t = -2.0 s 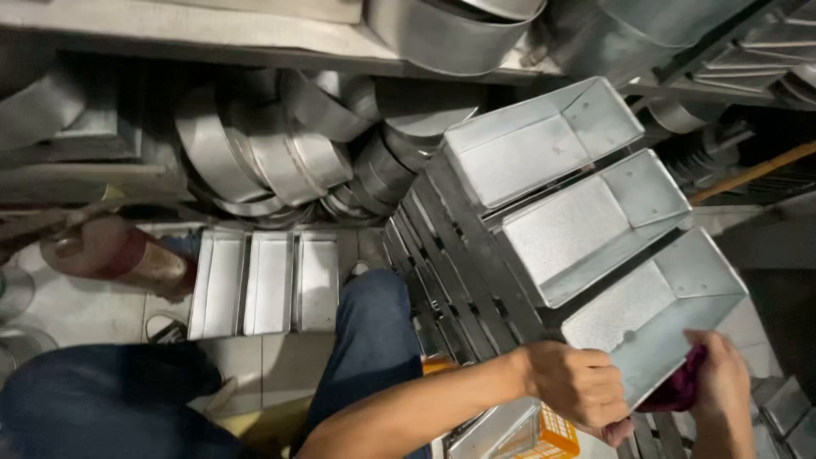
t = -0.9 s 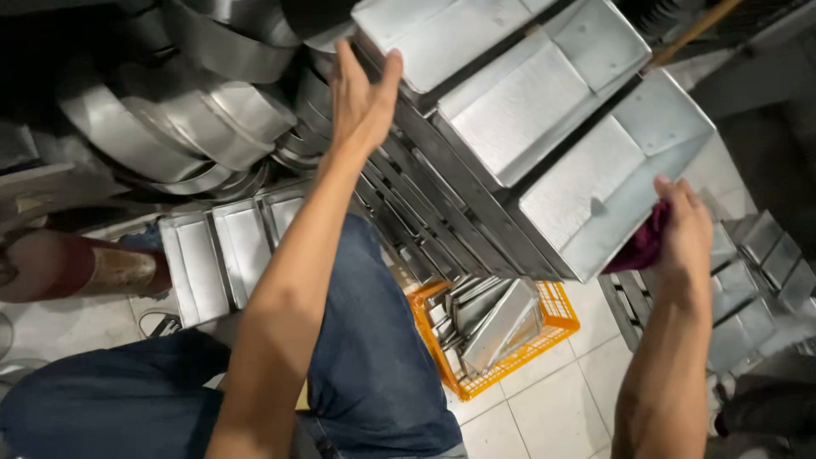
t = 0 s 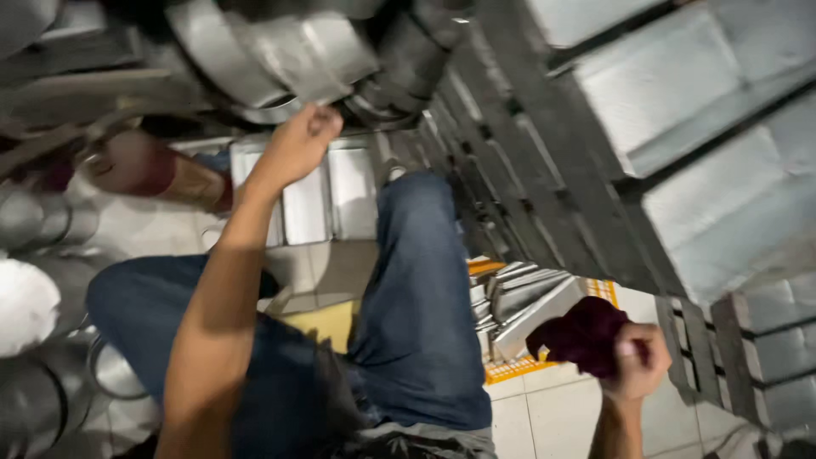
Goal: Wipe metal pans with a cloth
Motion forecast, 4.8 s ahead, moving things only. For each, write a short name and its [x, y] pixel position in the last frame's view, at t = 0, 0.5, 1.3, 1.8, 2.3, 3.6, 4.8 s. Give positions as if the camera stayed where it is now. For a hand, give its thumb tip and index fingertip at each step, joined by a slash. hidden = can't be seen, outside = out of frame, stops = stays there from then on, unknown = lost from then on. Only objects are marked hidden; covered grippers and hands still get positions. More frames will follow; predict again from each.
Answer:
maroon cloth: [581, 337] [359, 134] [365, 145] [399, 144] [401, 156] hidden hidden
lidded triple metal loaf pan: [306, 194] [306, 194] [306, 193] [294, 199] [290, 187] [335, 103] [327, 210]
left hand: [338, 129]/[337, 129] [292, 264]/[285, 254] [333, 243]/[325, 246] [298, 173]/[296, 176] [156, 180]/[200, 193] [204, 233]/[216, 199] [142, 190]/[161, 178]
right hand: [625, 346]/[620, 349] [383, 129]/[407, 101] [391, 134]/[392, 117] [440, 142]/[440, 107] [441, 149]/[442, 116] [506, 129]/[505, 124] [433, 165]/[456, 160]

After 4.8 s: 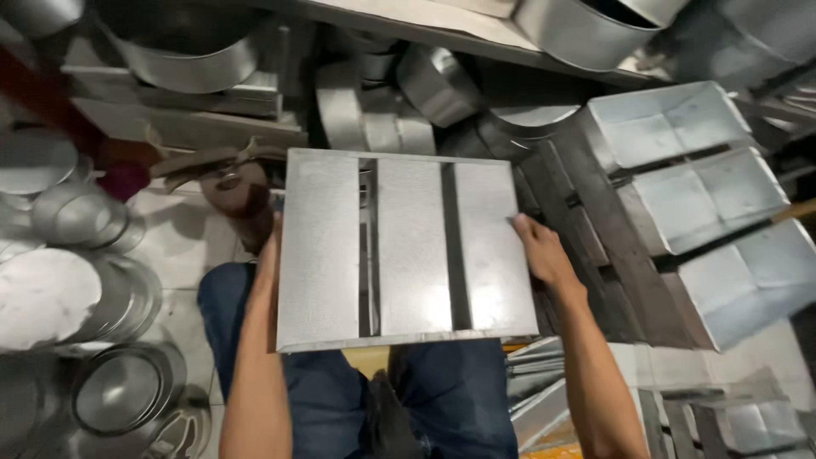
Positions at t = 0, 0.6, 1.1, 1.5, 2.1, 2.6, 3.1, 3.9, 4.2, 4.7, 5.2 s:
maroon cloth: hidden [607, 264] [454, 237] [469, 305] [470, 236] [507, 192] [508, 228] [494, 221] [482, 296] [479, 203] [560, 175]
lidded triple metal loaf pan: [408, 249] [408, 248] [404, 253] [406, 253] [410, 254] [417, 254] [425, 253] [422, 245] [411, 248] [414, 241] [392, 235]
left hand: [279, 202]/[276, 201] [284, 227]/[305, 223] [291, 228]/[297, 239] [281, 234]/[300, 238] [268, 236]/[277, 215] [284, 215]/[307, 209] [298, 235]/[324, 236] [303, 217]/[308, 226] [295, 229]/[306, 240] [295, 223]/[313, 245] [248, 215]/[274, 209]
right hand: [515, 221]/[519, 226] [686, 250]/[720, 234] [459, 242]/[440, 218] [469, 332]/[471, 305] [458, 271]/[460, 228] [514, 197]/[517, 173] [508, 236]/[509, 208] [504, 217]/[507, 199] [470, 332]/[481, 304] [473, 189]/[475, 172] [616, 140]/[592, 159]

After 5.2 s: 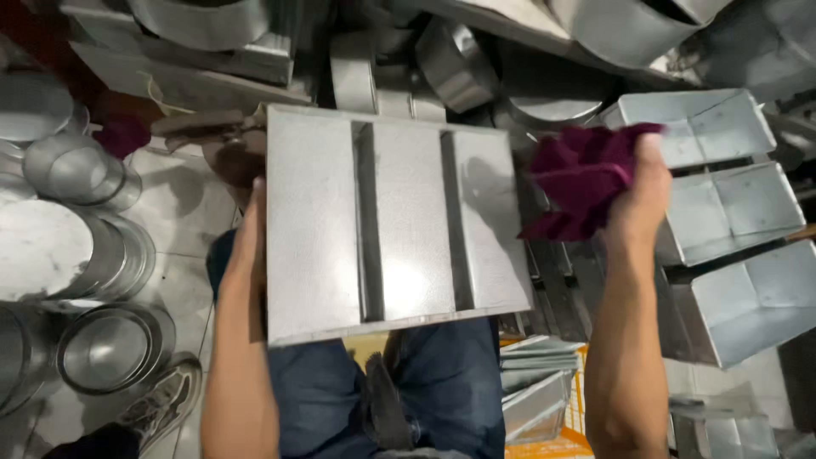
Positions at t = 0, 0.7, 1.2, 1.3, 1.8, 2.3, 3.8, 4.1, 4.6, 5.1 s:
maroon cloth: [587, 179] [471, 216] [475, 251] [461, 269] [435, 160] [475, 264] [560, 166] [408, 194] [414, 167] [441, 230]
lidded triple metal loaf pan: [404, 223] [383, 237] [381, 242] [382, 240] [385, 239] [393, 244] [386, 240] [386, 241] [388, 242] [393, 248]
left hand: [258, 187]/[283, 182] [243, 213]/[224, 232] [416, 351]/[377, 259] [416, 360]/[376, 257] [415, 344]/[378, 255] [421, 352]/[390, 263] [415, 351]/[384, 262] [414, 349]/[383, 262] [418, 345]/[385, 260] [420, 354]/[389, 266]
right hand: [653, 148]/[623, 165] [464, 246]/[476, 221] [482, 259]/[489, 248] [478, 294]/[464, 270] [432, 171]/[427, 154] [465, 311]/[463, 297] [561, 160]/[561, 138] [443, 203]/[449, 192] [427, 185]/[443, 183] [448, 272]/[461, 266]

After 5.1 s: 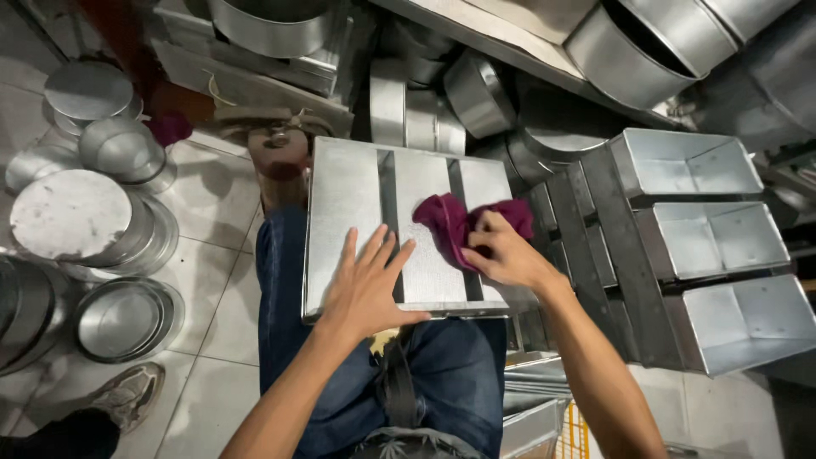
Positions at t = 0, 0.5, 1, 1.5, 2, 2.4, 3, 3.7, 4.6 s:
maroon cloth: [462, 227] [470, 187] [428, 171] [400, 176] [474, 190] [409, 165] [427, 163] [422, 169] [426, 177]
right hand: [464, 265]/[477, 262] [530, 118]/[524, 110] [426, 154]/[434, 143] [401, 166]/[407, 155] [478, 176]/[464, 155] [411, 170]/[407, 154] [428, 171]/[432, 154] [416, 187]/[401, 158] [411, 187]/[415, 152]

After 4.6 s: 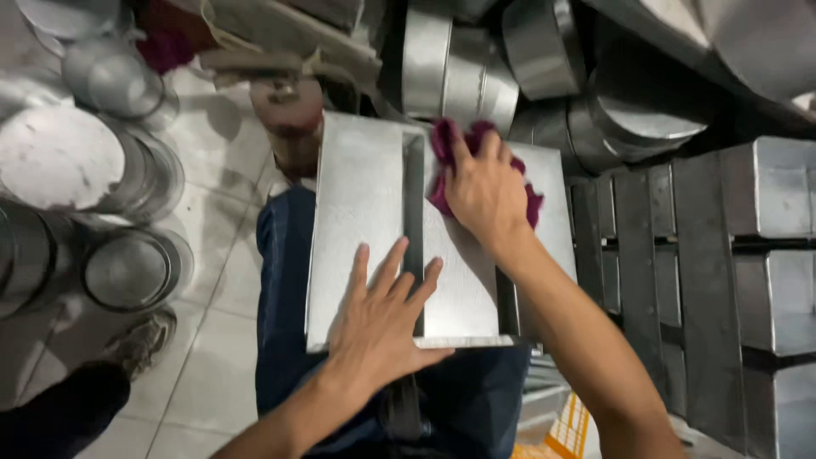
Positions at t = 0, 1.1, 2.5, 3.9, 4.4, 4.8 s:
maroon cloth: [465, 166] [446, 165] [447, 247] [472, 312] [700, 285] [524, 179]
lidded triple metal loaf pan: [446, 236] [442, 237] [444, 233] [452, 248] [454, 252] [449, 246]
left hand: [458, 363]/[440, 265] [452, 359]/[438, 267] [447, 332]/[419, 249] [406, 296]/[393, 241] stops
right hand: [444, 176]/[454, 129] [439, 172]/[408, 142] [431, 276]/[419, 236] [451, 370]/[437, 344] [765, 316]/[739, 253] [541, 204]/[535, 162]

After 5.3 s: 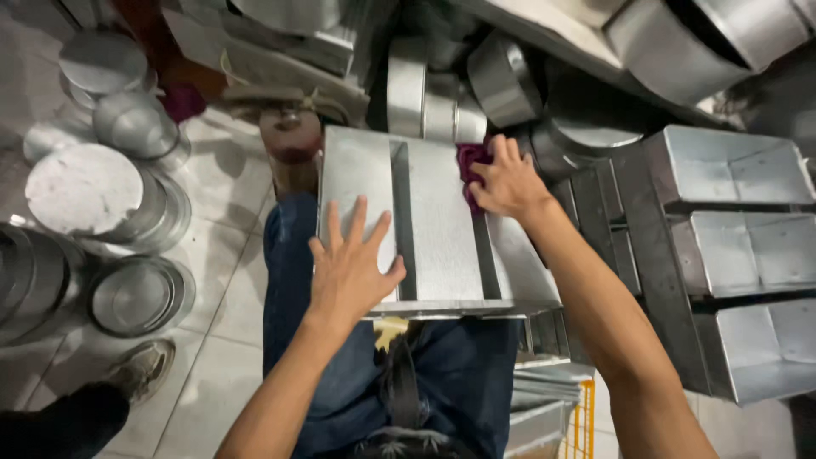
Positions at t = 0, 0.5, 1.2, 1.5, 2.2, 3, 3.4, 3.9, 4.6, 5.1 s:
maroon cloth: [474, 172] [481, 179] [417, 195] [431, 214] [466, 222] [620, 179] [437, 192] [457, 191] [464, 203] [583, 172]
lidded triple metal loaf pan: [437, 226] [436, 233] [416, 238] [403, 240] [415, 233] [418, 228] [409, 226] [423, 240] [452, 250] [456, 254]
left hand: [400, 271]/[388, 225] [392, 273]/[382, 227] [390, 278]/[377, 228] [386, 278]/[373, 229] [398, 279]/[380, 227] [395, 277]/[381, 226] [394, 278]/[379, 227] [393, 283]/[386, 234] [398, 285]/[396, 238] [396, 288]/[399, 237]
right hand: [473, 196]/[479, 185] [483, 196]/[485, 193] [410, 190]/[411, 169] [403, 179]/[408, 173] [579, 123]/[566, 143] [691, 152]/[718, 143] [411, 222]/[409, 217] [406, 254]/[423, 245] [398, 268]/[414, 264] [638, 179]/[616, 179]

